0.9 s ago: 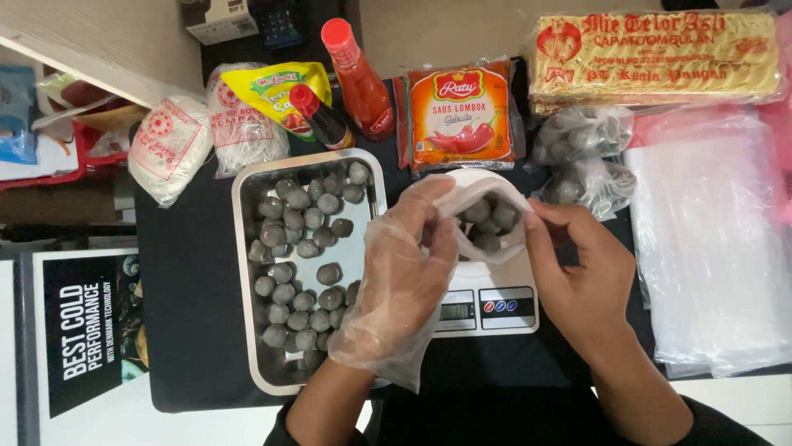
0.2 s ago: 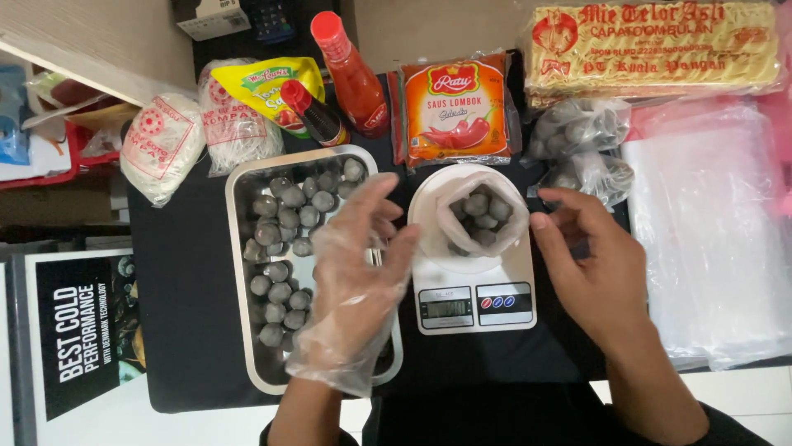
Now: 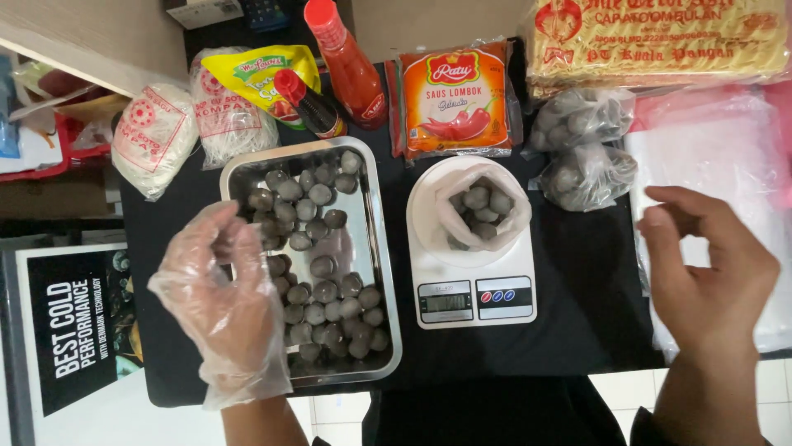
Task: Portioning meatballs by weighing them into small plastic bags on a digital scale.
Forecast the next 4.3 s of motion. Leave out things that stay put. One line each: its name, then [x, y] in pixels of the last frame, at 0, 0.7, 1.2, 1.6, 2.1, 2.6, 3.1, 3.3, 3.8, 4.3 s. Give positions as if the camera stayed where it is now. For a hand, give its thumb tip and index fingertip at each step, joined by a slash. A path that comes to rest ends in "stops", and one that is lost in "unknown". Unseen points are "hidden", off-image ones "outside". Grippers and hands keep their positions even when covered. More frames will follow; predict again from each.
open clear plastic bag of meatballs: [481, 208] [481, 208] [481, 208] [478, 216] [478, 218] [472, 217] [474, 221] [472, 225] [487, 206] [478, 219]
gray meatball: hidden hidden hidden hidden hidden hidden [437, 252] [333, 260] hidden hidden
left hand: [244, 223]/[239, 208] [197, 261]/[192, 247] [238, 242]/[242, 236] [455, 210]/[455, 198] [435, 219]/[443, 216] [446, 243]/[439, 222] [448, 262]/[443, 235] [323, 255]/[340, 239] [468, 211]/[456, 236] [436, 211]/[437, 214]
right hand: [657, 205]/[655, 190] [728, 205]/[719, 196] [674, 205]/[664, 196] [512, 211]/[506, 198] [509, 216]/[514, 210] [489, 236]/[494, 234] [500, 231]/[508, 225] [509, 230]/[513, 221] [519, 199]/[520, 199] [513, 213]/[523, 205]

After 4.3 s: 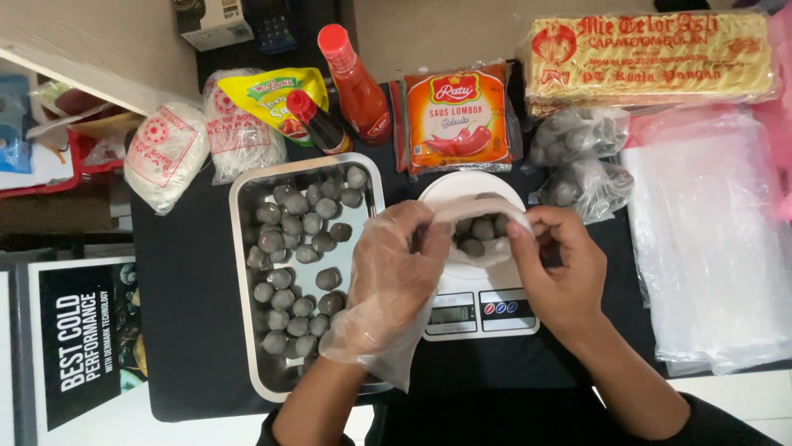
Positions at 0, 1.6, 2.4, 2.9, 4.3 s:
open clear plastic bag of meatballs: [480, 232] [479, 224] [471, 230] [471, 230] [491, 276]
left hand: [440, 224]/[441, 227] [464, 268]/[504, 233] [349, 220]/[343, 201] [341, 225]/[336, 201] [469, 286]/[463, 298]
right hand: [514, 226]/[523, 218] [528, 243]/[527, 217] [594, 224]/[598, 201] [597, 217]/[602, 196] [520, 277]/[520, 273]

